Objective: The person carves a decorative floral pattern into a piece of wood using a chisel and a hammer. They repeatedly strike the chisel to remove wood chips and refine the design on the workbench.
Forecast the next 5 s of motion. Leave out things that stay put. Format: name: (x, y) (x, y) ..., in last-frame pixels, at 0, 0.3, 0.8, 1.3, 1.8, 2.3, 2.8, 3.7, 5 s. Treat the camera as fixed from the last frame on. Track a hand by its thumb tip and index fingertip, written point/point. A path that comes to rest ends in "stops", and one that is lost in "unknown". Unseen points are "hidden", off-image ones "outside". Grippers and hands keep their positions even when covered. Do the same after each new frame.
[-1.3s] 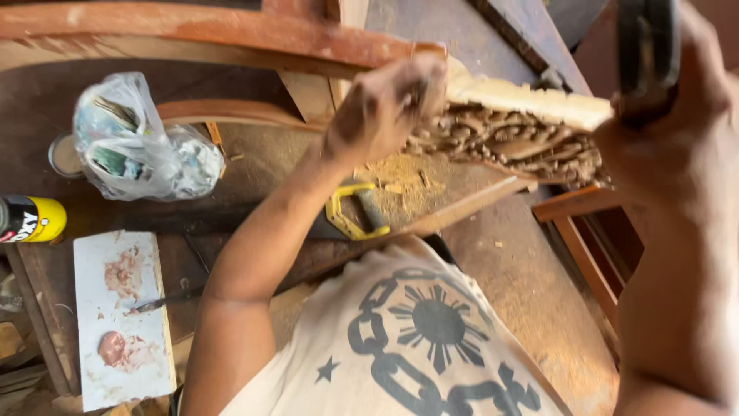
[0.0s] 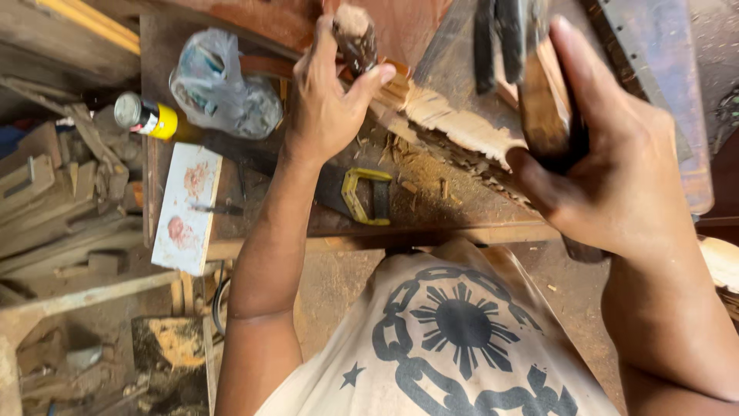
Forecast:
claw hammer with wooden handle: (545, 104) (401, 83) (414, 27) (392, 85) (536, 99) (548, 160) (553, 163) (556, 167) (555, 171)
wood chisel with dark handle: (358, 49) (376, 82) (352, 100) (369, 86) (336, 111) (386, 136) (383, 117) (403, 168) (352, 58)
left hand: (388, 70)/(351, 27) (396, 89)/(358, 47) (378, 102)/(349, 54) (386, 97)/(356, 67) (343, 139)/(341, 107) (378, 105)/(381, 96) (389, 106)/(385, 97) (399, 147)/(400, 123) (391, 76)/(382, 71)
right hand: (518, 156)/(557, 31) (460, 128)/(423, 20) (454, 123)/(401, 36) (455, 99)/(423, 51) (523, 148)/(528, 45) (526, 179)/(536, 139) (530, 187)/(539, 137) (534, 196)/(545, 146) (513, 179)/(548, 119)

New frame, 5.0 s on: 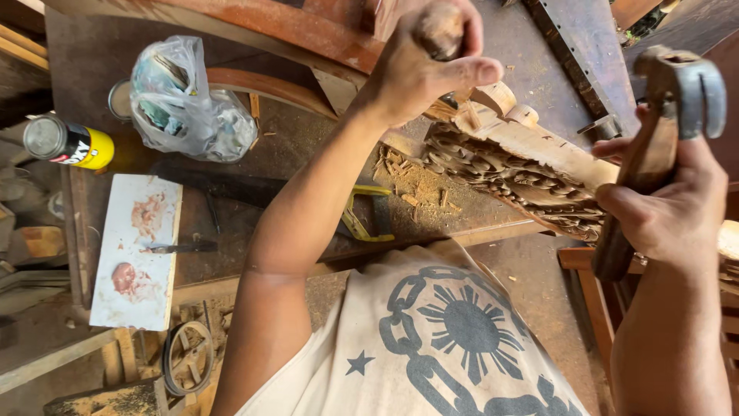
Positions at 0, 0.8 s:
claw hammer with wooden handle: (647, 162) (714, 88)
wood chisel with dark handle: (441, 44) (478, 82)
left hand: (495, 64)/(470, 60) (519, 109)/(494, 83)
right hand: (594, 173)/(637, 113) (610, 131)/(616, 77)

